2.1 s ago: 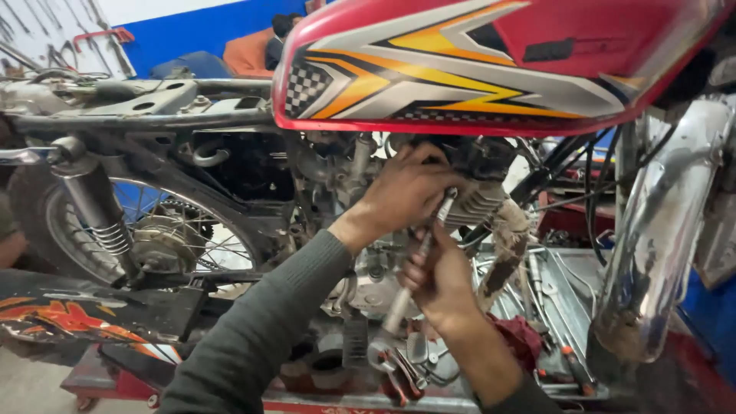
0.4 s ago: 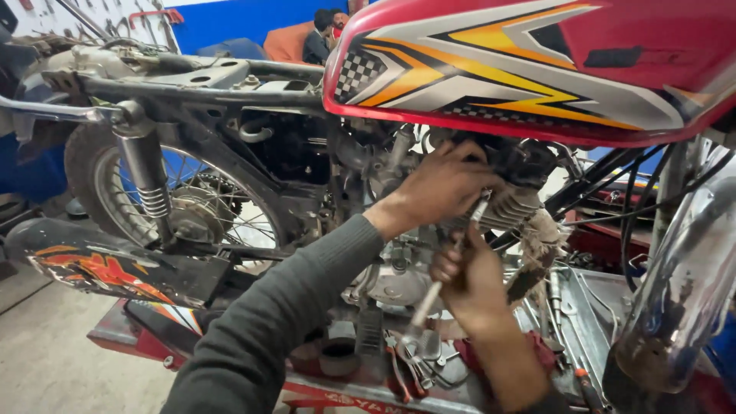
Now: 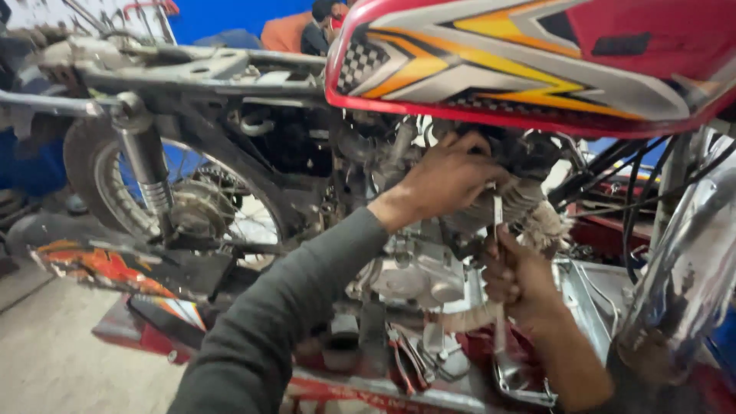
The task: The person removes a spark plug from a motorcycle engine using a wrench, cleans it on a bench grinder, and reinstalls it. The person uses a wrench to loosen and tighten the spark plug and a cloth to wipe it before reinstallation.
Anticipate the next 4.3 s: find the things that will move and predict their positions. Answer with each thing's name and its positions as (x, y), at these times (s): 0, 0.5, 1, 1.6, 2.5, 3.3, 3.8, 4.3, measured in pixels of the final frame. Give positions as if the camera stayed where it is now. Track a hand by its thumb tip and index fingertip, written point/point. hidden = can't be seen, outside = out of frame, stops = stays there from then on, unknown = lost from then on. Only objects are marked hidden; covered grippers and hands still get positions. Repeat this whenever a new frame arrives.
long silver wrench: (500, 282) (515, 285) (506, 280) (487, 278) (473, 268) (478, 281) (473, 268) (452, 265)
right hand: (504, 225)/(493, 253) (512, 225)/(500, 251) (506, 224)/(494, 252) (489, 222)/(476, 251) (484, 222)/(471, 248) (488, 228)/(473, 256) (487, 215)/(469, 243) (481, 213)/(460, 230)

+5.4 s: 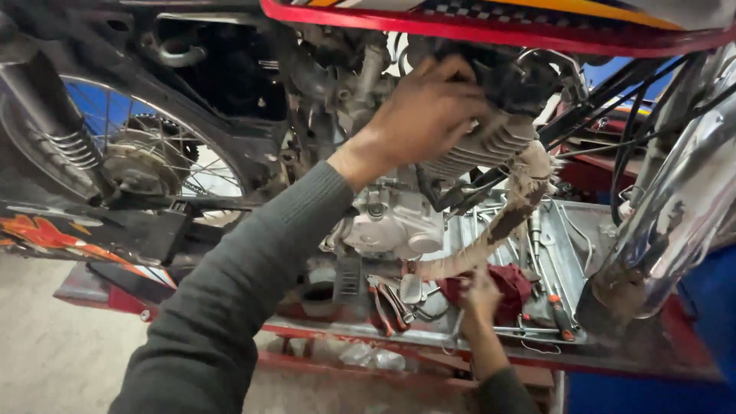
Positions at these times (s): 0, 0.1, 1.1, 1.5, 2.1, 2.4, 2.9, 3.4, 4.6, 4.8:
long silver wrench: (463, 310) (453, 314) (434, 295) stops
left hand: (476, 113)/(487, 120) (475, 117)/(483, 120) (467, 101)/(493, 91) (466, 98)/(492, 85) (468, 101)/(492, 85) (468, 100)/(490, 84) (471, 99)/(490, 87) stops
right hand: (483, 269)/(468, 273) (459, 279)/(454, 282) (476, 122)/(490, 126) (475, 119)/(488, 115) (486, 119)/(494, 123) (479, 120)/(493, 119) (474, 118)/(487, 117) (475, 119)/(485, 115) (481, 122)/(488, 117) (477, 119)/(491, 117)

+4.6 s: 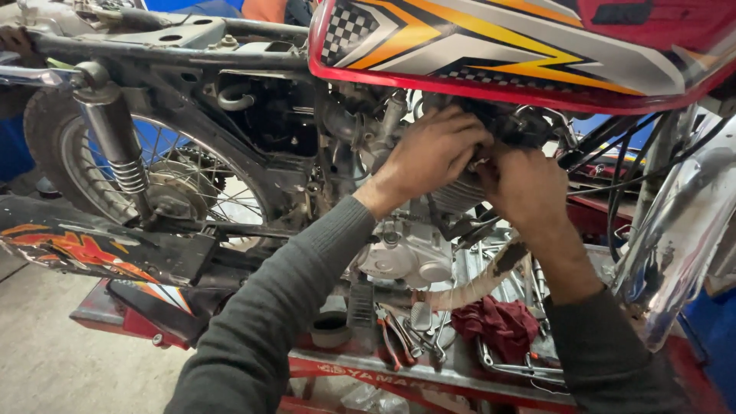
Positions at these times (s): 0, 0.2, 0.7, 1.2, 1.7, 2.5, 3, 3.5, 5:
spark plug: (483, 162) (482, 162) (481, 162) (480, 162) hidden hidden hidden hidden (498, 154)
right hand: (484, 166)/(490, 162) (480, 164)/(492, 163) (479, 162)/(493, 165) (483, 167)/(494, 166) (481, 165)/(489, 161) (480, 162)/(490, 166) (482, 165)/(492, 164) (480, 163)/(492, 162) (504, 160)/(505, 145)

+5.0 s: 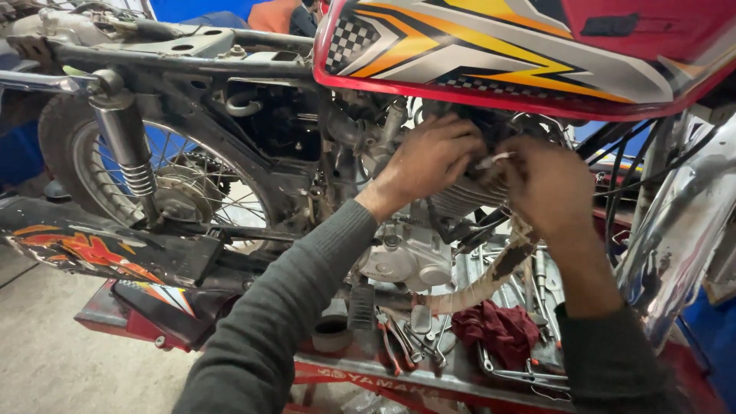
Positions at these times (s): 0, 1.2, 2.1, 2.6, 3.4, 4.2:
left hand: (468, 155)/(484, 148) (280, 302)/(279, 273) (271, 295)/(270, 288) (272, 296)/(282, 266) (268, 310)/(274, 271) (263, 305)/(264, 258)
right hand: (502, 166)/(502, 152) (457, 212)/(465, 203) (446, 214)/(456, 205) (443, 212)/(452, 207) (446, 212)/(457, 204) (444, 213)/(452, 212)

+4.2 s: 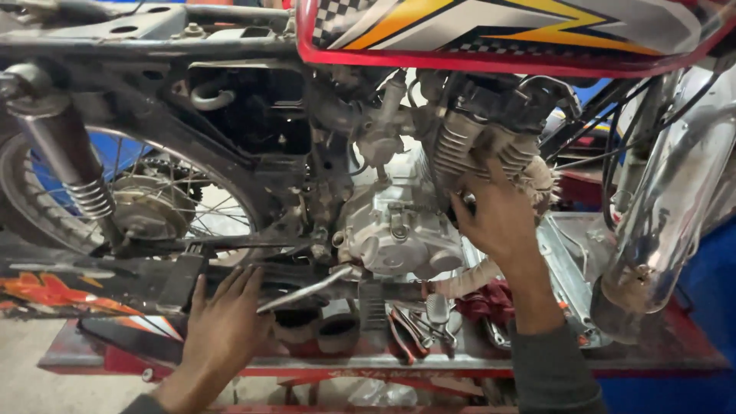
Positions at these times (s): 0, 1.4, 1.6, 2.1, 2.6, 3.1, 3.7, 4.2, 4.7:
chrome kick-start lever: (297, 294) (294, 295) (298, 298) (308, 331) (302, 322) (293, 310) stops
left hand: (266, 319)/(258, 268) (272, 303)/(272, 274) (276, 305)/(273, 275) (291, 328)/(293, 310) unknown

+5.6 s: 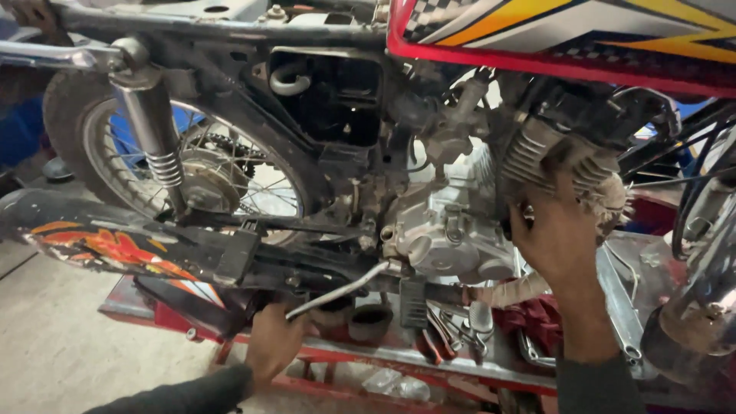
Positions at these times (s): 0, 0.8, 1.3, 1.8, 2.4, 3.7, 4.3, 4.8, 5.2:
chrome kick-start lever: (336, 293) (337, 291) (345, 281) (340, 277) (360, 304) (352, 276) (326, 280) (352, 289) (344, 280)
left hand: (307, 316)/(317, 325) (311, 321)/(312, 323) (317, 300)/(307, 295) (298, 296)/(299, 286) (360, 333)/(357, 341) (324, 300)/(295, 288) (290, 303)/(289, 296) (322, 326)/(318, 324) (298, 305)/(290, 298)
right hand: (515, 204)/(520, 198) (521, 202)/(528, 203) (520, 204)/(529, 202) (522, 198)/(530, 200) (520, 200)/(534, 184) (523, 207)/(533, 195) (519, 198)/(528, 193) (516, 206)/(530, 203) (525, 206)/(535, 193)

